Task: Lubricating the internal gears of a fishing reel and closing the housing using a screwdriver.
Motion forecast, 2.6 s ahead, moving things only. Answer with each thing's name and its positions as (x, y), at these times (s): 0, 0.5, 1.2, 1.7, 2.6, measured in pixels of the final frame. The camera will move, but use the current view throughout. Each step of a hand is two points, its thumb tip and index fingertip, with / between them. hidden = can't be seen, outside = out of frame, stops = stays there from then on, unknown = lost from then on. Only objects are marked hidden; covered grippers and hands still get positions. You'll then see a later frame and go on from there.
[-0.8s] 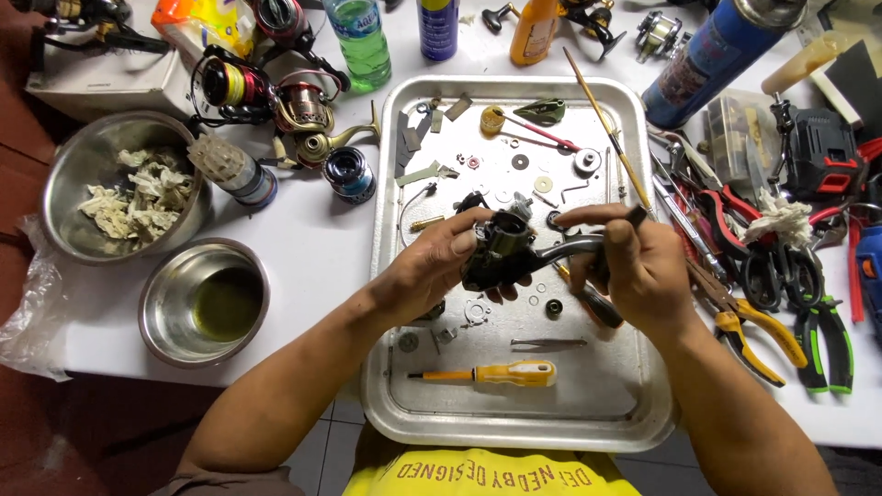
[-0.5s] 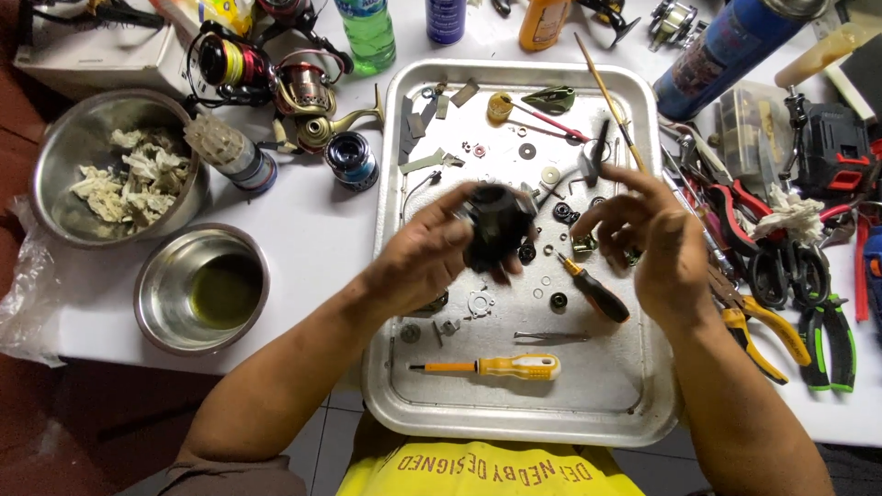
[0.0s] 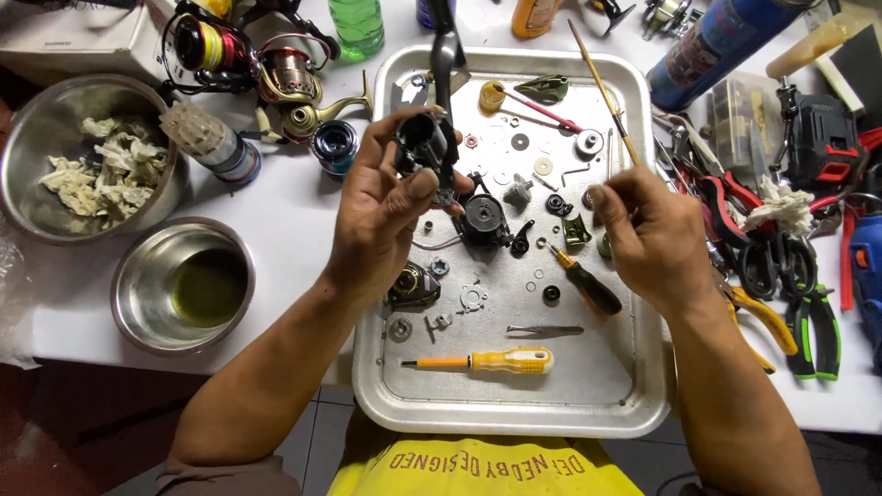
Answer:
black fishing reel body: (429, 141) (458, 173) (484, 207) (482, 194) (448, 163)
thin wooden paintbrush: (609, 105) (609, 105) (609, 105) (617, 111) (743, 175)
left hand: (432, 183)/(423, 118) (483, 228)/(457, 141) (505, 254)/(485, 176) (499, 240)/(484, 160) (472, 209)/(449, 131)
right hand: (592, 198)/(602, 202) (676, 150)/(695, 131) (639, 159)/(649, 147) (635, 164)/(636, 132) outside/(852, 161)

